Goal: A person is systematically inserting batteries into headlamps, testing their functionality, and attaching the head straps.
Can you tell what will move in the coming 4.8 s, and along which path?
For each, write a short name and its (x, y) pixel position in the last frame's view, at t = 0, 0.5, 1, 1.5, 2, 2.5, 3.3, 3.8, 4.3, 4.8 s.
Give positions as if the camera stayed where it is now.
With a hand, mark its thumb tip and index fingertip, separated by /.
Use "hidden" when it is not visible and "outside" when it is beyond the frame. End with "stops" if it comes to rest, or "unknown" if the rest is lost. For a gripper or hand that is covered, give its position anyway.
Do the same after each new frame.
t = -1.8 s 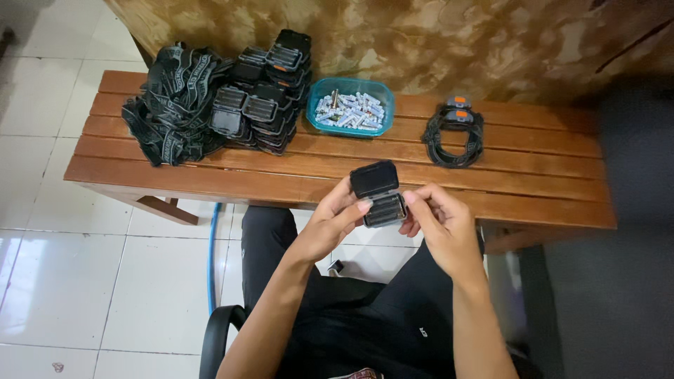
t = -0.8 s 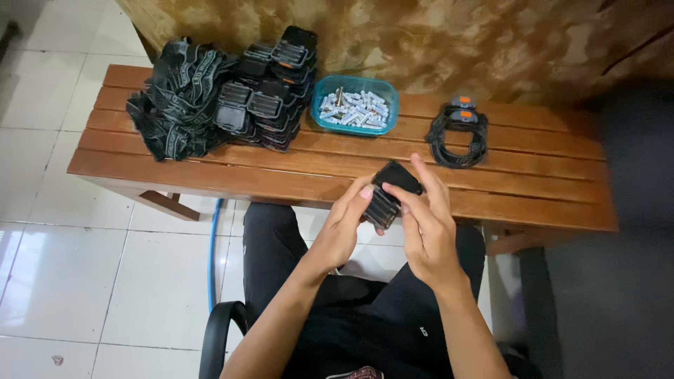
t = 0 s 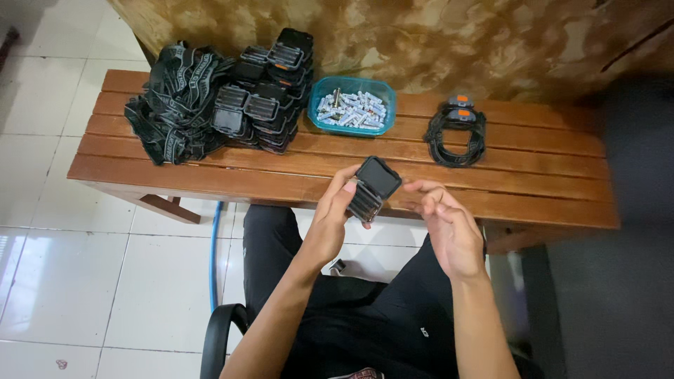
black and gray headlamp: (372, 189) (397, 192) (402, 197) (402, 202) (404, 201) (395, 202) (385, 194) (383, 189) (375, 177) (371, 172)
left hand: (350, 183)/(369, 170) (383, 199)/(395, 174) (398, 223)/(386, 175) (398, 225)/(391, 177) (393, 217)/(381, 170) (383, 196)/(374, 182) (355, 178)/(362, 170) (364, 184)/(369, 199) (368, 195)/(367, 209) (371, 190)/(355, 172)
right hand: (437, 208)/(432, 219) (428, 190)/(421, 167) (434, 212)/(432, 175) (411, 216)/(425, 179) (432, 207)/(433, 181) (425, 210)/(422, 186) (404, 212)/(420, 177) (406, 190)/(402, 191) (380, 161)/(379, 159) (379, 153)/(383, 145)

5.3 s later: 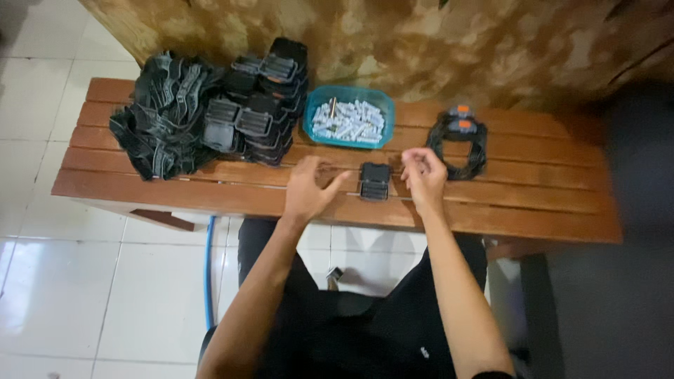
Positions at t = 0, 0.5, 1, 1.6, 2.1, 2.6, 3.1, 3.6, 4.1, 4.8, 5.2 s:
white AAA battery: hidden hidden (372, 118) (385, 155) (411, 189) (414, 186) (388, 182) (371, 181) (370, 177) (365, 179) (379, 193)
left hand: (347, 171)/(331, 161) (332, 172)/(315, 152) (330, 172)/(316, 152) (331, 174)/(321, 156) (391, 204)/(356, 180) (366, 197)/(356, 163) (366, 197)/(362, 160) (364, 198)/(363, 163) (366, 198)/(363, 162) (371, 204)/(355, 172) (367, 190)/(362, 196)
right hand: (406, 157)/(406, 155) (402, 142)/(403, 138) (367, 123)/(368, 114) (394, 153)/(395, 140) (416, 176)/(420, 173) (417, 177)/(418, 175) (388, 183)/(395, 172) (372, 181)/(370, 171) (372, 181)/(369, 171) (379, 184)/(386, 167) (389, 179)/(391, 165)

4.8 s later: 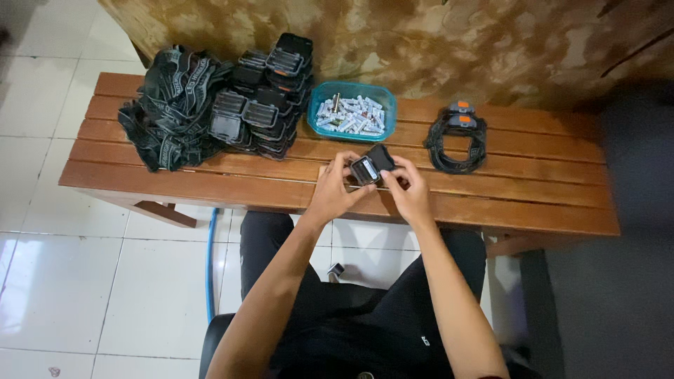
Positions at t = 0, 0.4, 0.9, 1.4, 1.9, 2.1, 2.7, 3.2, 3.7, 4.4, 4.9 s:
black and gray headlamp: (372, 165) (382, 178) (379, 177) (378, 176) (380, 177) (380, 174) (378, 172) stops
white AAA battery: (370, 168) (383, 182) (380, 180) (378, 180) (378, 180) (379, 177) (379, 175) stops
white AAA battery: hidden hidden hidden hidden (386, 111) (408, 148) (400, 176) (388, 181) (379, 183) (402, 171) (381, 179)
left hand: (375, 192)/(359, 161) (371, 179)/(366, 185) (369, 178)/(362, 176) (381, 199)/(361, 176) (380, 199)/(369, 174) (379, 197)/(372, 169) (378, 194)/(372, 166) (379, 194)/(374, 170) (380, 193)/(377, 169) (376, 190)/(373, 166) (375, 189)/(373, 166)
right hand: (383, 174)/(389, 158) (393, 169)/(395, 155) (389, 170)/(392, 159) (374, 127)/(372, 125) (385, 116)/(379, 102) (411, 146)/(411, 136) (405, 173)/(413, 170) (389, 182)/(395, 175) (388, 186)/(391, 175) (411, 174)/(410, 169) (389, 178)/(391, 172)

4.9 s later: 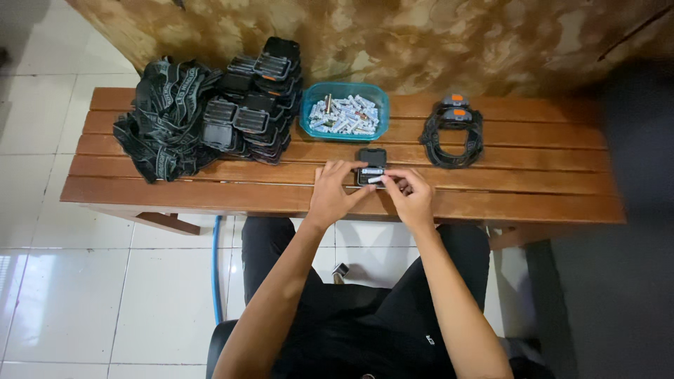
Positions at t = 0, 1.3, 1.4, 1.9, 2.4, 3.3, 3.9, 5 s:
white AAA battery: (376, 179) (372, 178) (370, 176) (371, 177) (366, 173) (370, 176) (369, 177) (362, 169)
left hand: (370, 189)/(367, 166) (372, 192)/(365, 171) (371, 189)/(364, 168) (368, 182)/(357, 162) (361, 170)/(351, 147) (364, 177)/(351, 155) (355, 168)/(347, 161) (362, 177)/(358, 156)
right hand: (384, 177)/(386, 171) (395, 178)/(391, 168) (390, 178)/(397, 161) (377, 177)/(374, 170) (375, 165)/(368, 165) (355, 128)/(356, 122) (399, 171)/(405, 155) (387, 177)/(399, 166)

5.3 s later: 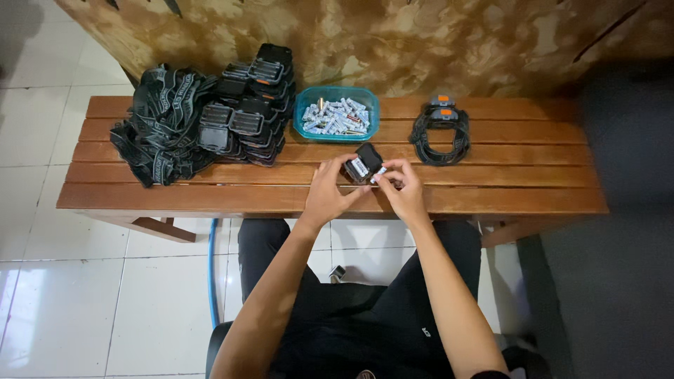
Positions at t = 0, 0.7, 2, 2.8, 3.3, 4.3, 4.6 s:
white AAA battery: (379, 175) (363, 165) (357, 171) (358, 170) (359, 171) (351, 171) (365, 178)
left hand: (369, 191)/(358, 157) (360, 187)/(358, 151) (359, 190)/(357, 158) (357, 191)/(356, 157) (357, 191)/(357, 158) (363, 183)/(347, 159) (356, 177)/(347, 166)
right hand: (377, 177)/(384, 165) (363, 165)/(366, 155) (355, 172)/(352, 169) (359, 176)/(358, 165) (356, 176)/(353, 173) (371, 172)/(379, 159) (371, 168)/(368, 161)

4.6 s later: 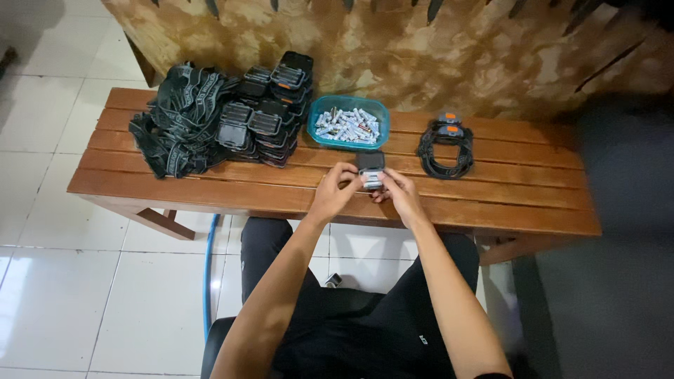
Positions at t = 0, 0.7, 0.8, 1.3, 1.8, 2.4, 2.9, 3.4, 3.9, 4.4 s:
black and gray headlamp: (371, 171) (358, 175) (359, 176) (356, 181) (360, 187) (360, 188) (356, 189) (369, 190) (395, 189) (395, 188)
white AAA battery: (372, 174) (363, 175) (365, 175) (361, 180) (363, 184) (362, 185) (358, 185) (369, 187) hidden hidden
white AAA battery: (373, 184) (374, 176) (375, 176) (372, 179) (370, 176) (368, 177) (364, 176) (370, 176) (385, 181) (390, 180)
left hand: (366, 181)/(357, 171) (363, 179)/(352, 160) (365, 183)/(356, 157) (361, 182)/(357, 167) (365, 187)/(354, 171) (365, 187)/(366, 169) (367, 187)/(367, 169) (368, 178)/(369, 166) (380, 176)/(394, 161) (386, 184)/(390, 170)
right hand: (379, 175)/(376, 168) (376, 180)/(381, 162) (378, 178)/(383, 163) (371, 189)/(376, 171) (377, 183)/(383, 172) (375, 185)/(376, 179) (372, 183)/(373, 178) (381, 177)/(386, 162) (395, 175)/(397, 173) (394, 185)/(399, 173)

